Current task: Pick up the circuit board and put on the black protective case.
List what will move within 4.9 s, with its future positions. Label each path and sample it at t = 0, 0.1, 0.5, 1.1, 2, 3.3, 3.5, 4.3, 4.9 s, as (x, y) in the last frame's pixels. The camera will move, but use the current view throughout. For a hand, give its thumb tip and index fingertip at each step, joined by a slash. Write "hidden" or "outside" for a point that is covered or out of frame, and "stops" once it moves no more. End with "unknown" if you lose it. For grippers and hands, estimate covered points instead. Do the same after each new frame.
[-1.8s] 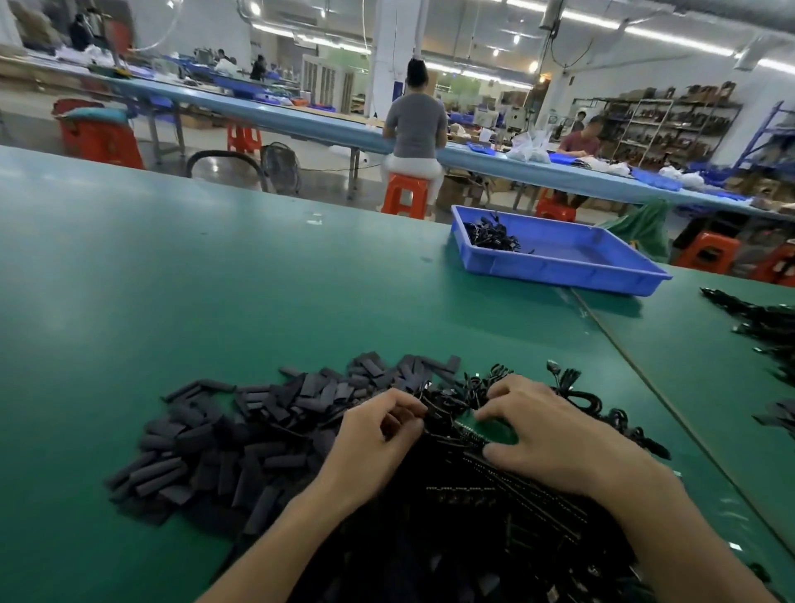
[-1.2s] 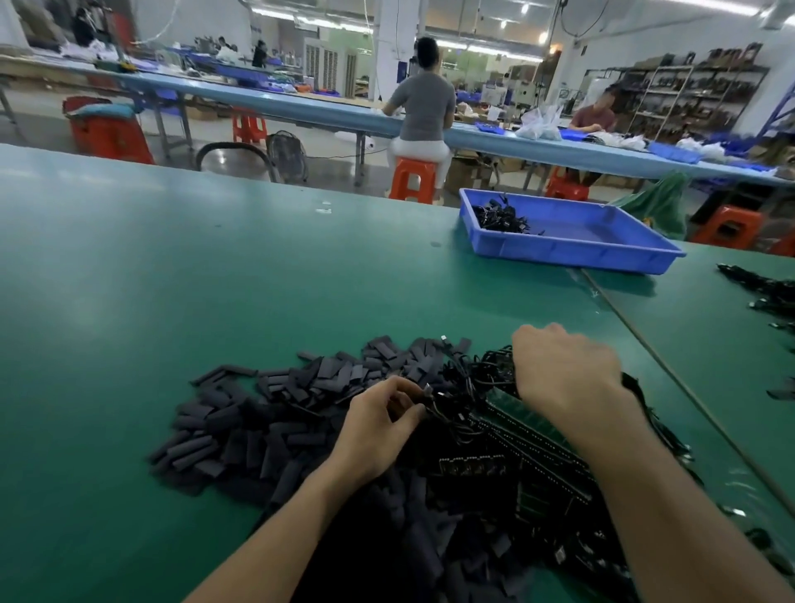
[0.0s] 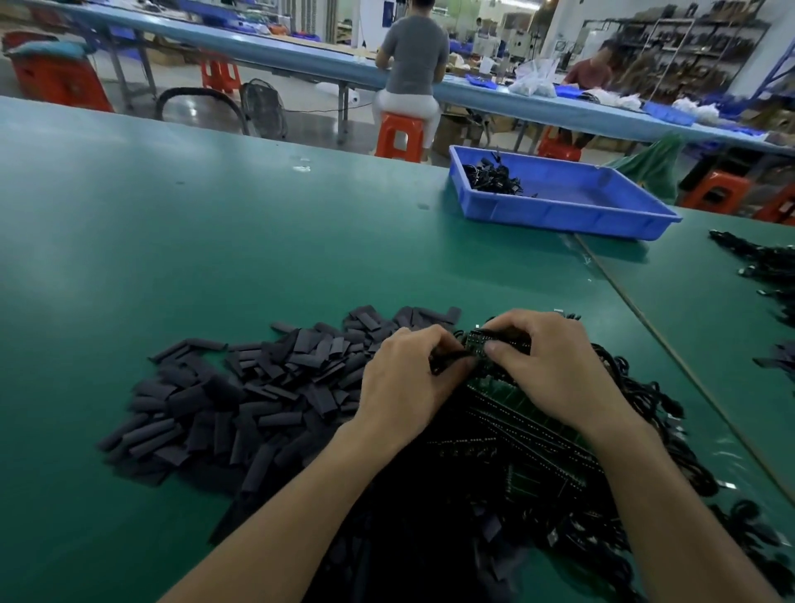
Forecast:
small circuit board with USB cable: (467, 348) (468, 347) (468, 342) (468, 337) (480, 332) (350, 280) (356, 310) (339, 343) (349, 345)
circuit board strip with cables: (494, 344) (496, 342) (510, 346) (503, 347) (507, 348) hidden hidden (563, 360) (563, 360)
left hand: (477, 359)/(464, 357) (479, 356)/(458, 362) (474, 345)/(455, 362) (461, 347)/(464, 334) (485, 337)/(484, 340) (343, 291)/(353, 257) (344, 314)/(364, 298) (331, 341)/(344, 334) (339, 358)/(343, 347)
right hand: (486, 338)/(478, 329) (488, 333)/(482, 330) (507, 303)/(517, 328) (490, 338)/(491, 346) (489, 329)/(488, 345) (437, 402)/(438, 359) (455, 391)/(454, 359) (354, 396)/(365, 387) (389, 363)/(377, 344)

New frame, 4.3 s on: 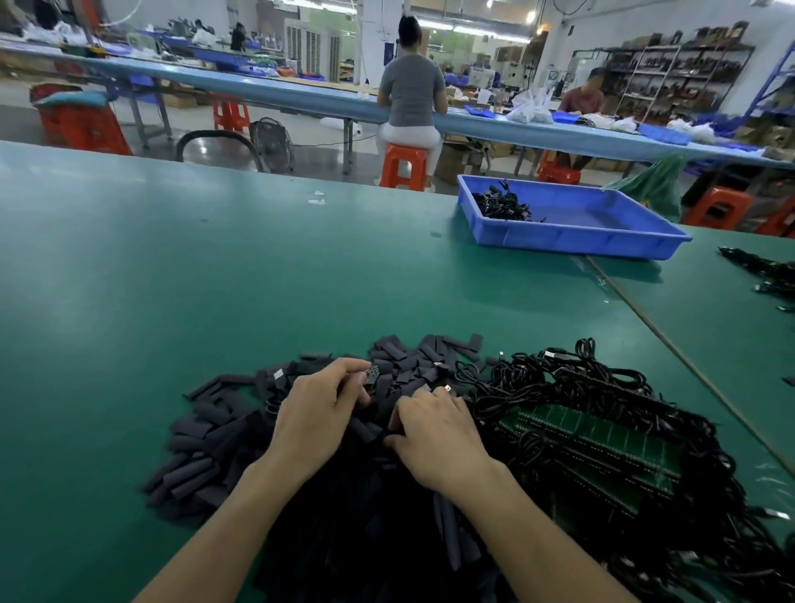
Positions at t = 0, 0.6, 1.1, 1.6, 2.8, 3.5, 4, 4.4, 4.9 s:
small circuit board with USB cable: (370, 375) (380, 377) (390, 395) (392, 397) (410, 376) (407, 378) (406, 376) (409, 380) (408, 385)
left hand: (362, 373)/(375, 366) (370, 390)/(375, 379) (372, 389)/(392, 389) (371, 386)/(394, 394) (407, 367)/(396, 369) (400, 363)/(385, 384) (399, 365)/(390, 404) (404, 373)/(397, 401) (404, 381)/(400, 404)
right hand: (386, 429)/(395, 418) (422, 394)/(411, 376) (414, 402)/(411, 384) (412, 409)/(410, 386) (422, 385)/(420, 368) (421, 387)/(417, 374) (415, 392)/(416, 364) (424, 383)/(418, 373) (410, 397)/(409, 372)

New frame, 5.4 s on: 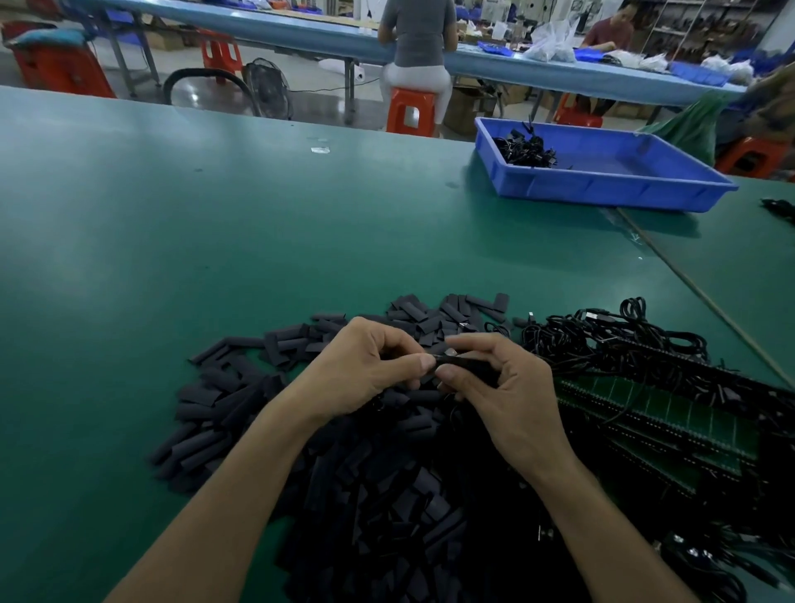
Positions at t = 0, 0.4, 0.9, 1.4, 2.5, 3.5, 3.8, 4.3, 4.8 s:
small circuit board with USB cable: (437, 361) (436, 362) (433, 364) (433, 371) (437, 351) (440, 344) (440, 350) (443, 351) (423, 277)
black protective sleeve: (461, 364) (455, 367) (456, 370) (457, 378) (446, 345) (452, 341) (451, 344) (452, 345) (449, 262)
left hand: (431, 355)/(432, 370) (432, 361)/(433, 369) (427, 365)/(419, 367) (425, 369)/(426, 373) (425, 358)/(414, 351) (427, 347)/(412, 343) (433, 355)/(418, 350) (436, 358)/(424, 354) (404, 299)/(393, 332)
right hand: (440, 369)/(444, 342) (437, 364)/(444, 359) (427, 376)/(432, 355) (426, 383)/(429, 358) (449, 349)/(461, 320) (453, 349)/(468, 318) (459, 344)/(466, 320) (460, 345)/(467, 330) (490, 293)/(503, 277)

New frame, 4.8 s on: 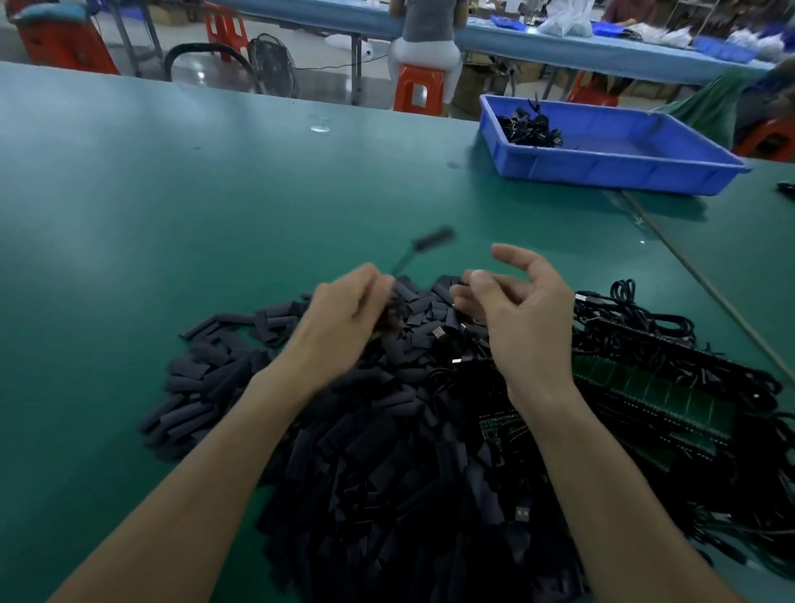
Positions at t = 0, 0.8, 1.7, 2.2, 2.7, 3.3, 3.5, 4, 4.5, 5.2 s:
small circuit board with USB cable: (410, 255) (310, 257) stops
black protective sleeve: (434, 239) (296, 225) stops
small circuit board with USB cable: hidden hidden (549, 337) (543, 329) (499, 252) (432, 264) (442, 267) (428, 255) (431, 260) (354, 244)
circuit board strip with cables: (646, 341) hidden (574, 337) (569, 330) (592, 251) (551, 294) (533, 282) (493, 256) (522, 284) (499, 339)
left hand: (390, 276)/(378, 309) (381, 273)/(388, 266) (553, 348)/(544, 346) (544, 344)/(546, 347) (512, 262)/(517, 277) (439, 269)/(429, 278) (442, 268)/(440, 276) (460, 259)/(446, 261) (438, 283)/(444, 237) (341, 254)/(337, 254)
right hand: (476, 271)/(488, 255) (595, 348)/(551, 289) (560, 356)/(559, 342) (552, 350)/(547, 340) (563, 262)/(564, 248) (559, 328)/(538, 293) (554, 286)/(537, 287) (509, 267)/(500, 255) (553, 291)/(544, 291) (371, 413)/(394, 402)

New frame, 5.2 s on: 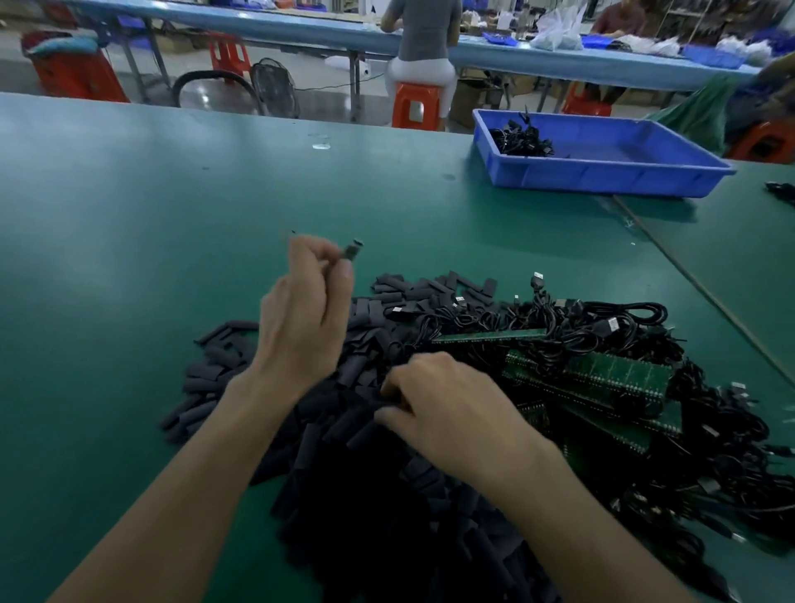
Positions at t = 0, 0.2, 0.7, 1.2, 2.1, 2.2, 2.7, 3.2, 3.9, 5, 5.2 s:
small circuit board with USB cable: (353, 250) (374, 303) (389, 336) (399, 365) (399, 377) (402, 380) (404, 380) (405, 386) (401, 384) (405, 390) (405, 391)
black protective sleeve: hidden hidden hidden (425, 366) (416, 378) (417, 385) (415, 381) (416, 388) stops
left hand: (342, 259)/(338, 260) (375, 295)/(375, 305) (385, 337)/(379, 339) (385, 359)/(389, 366) (393, 366)/(394, 374) (399, 374)/(402, 375) (394, 371)/(395, 383) (399, 373)/(392, 395) (394, 380)/(398, 388) (400, 385)/(398, 397) (402, 385)/(398, 399)
right hand: (372, 405)/(394, 397) (375, 406)/(397, 394) (418, 366)/(422, 371) (415, 374)/(416, 348) (416, 385)/(415, 365) (409, 395)/(405, 373) (424, 384)/(420, 375) (416, 394)/(416, 377) (418, 389)/(417, 374) (417, 395)/(415, 383) (414, 395)/(413, 380)

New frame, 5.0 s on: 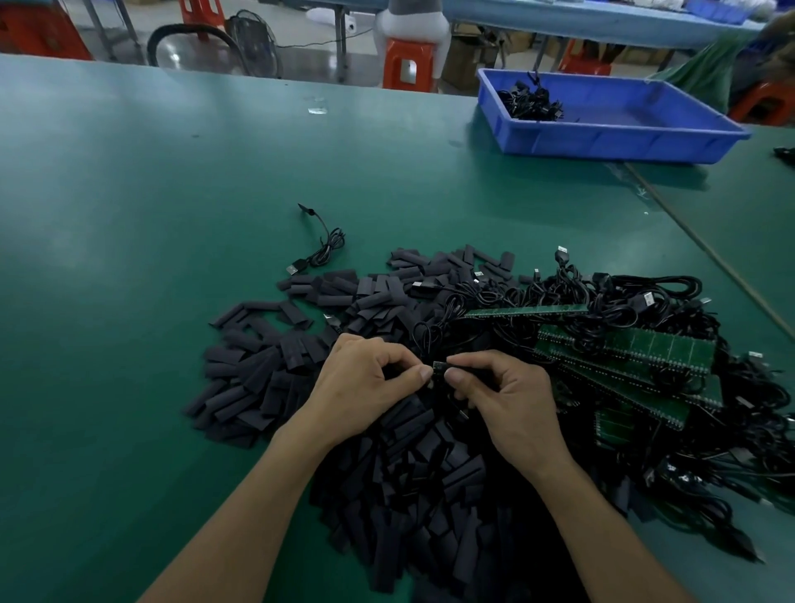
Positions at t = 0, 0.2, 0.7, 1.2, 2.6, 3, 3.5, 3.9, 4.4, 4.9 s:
small circuit board with USB cable: (436, 369) (437, 369) (437, 366) (437, 370) (439, 362) (440, 352) (303, 197) (283, 258) (305, 240) (305, 240)
black protective sleeve: (446, 369) (448, 368) (447, 365) (451, 373) (448, 355) (453, 346) (302, 167) (316, 187) (333, 211) (333, 211)
circuit board strip with cables: (527, 311) (527, 311) (527, 311) (527, 311) (527, 311) (527, 311) (515, 315) (506, 319) (503, 294) (488, 297)
left hand: (430, 365)/(428, 376) (434, 364)/(429, 378) (432, 360)/(428, 380) (434, 366)/(429, 382) (435, 369)/(432, 385) (433, 366)/(424, 357) (315, 203)/(314, 227) (330, 248)/(323, 203) (480, 303)/(473, 294) (476, 305)/(463, 310)
right hand: (448, 374)/(448, 362) (446, 375)/(447, 359) (445, 376)/(450, 363) (440, 382)/(444, 363) (455, 363)/(462, 334) (466, 347)/(476, 342) (481, 287)/(470, 259) (528, 317)/(506, 295) (484, 298)/(486, 296) (467, 303)/(466, 310)

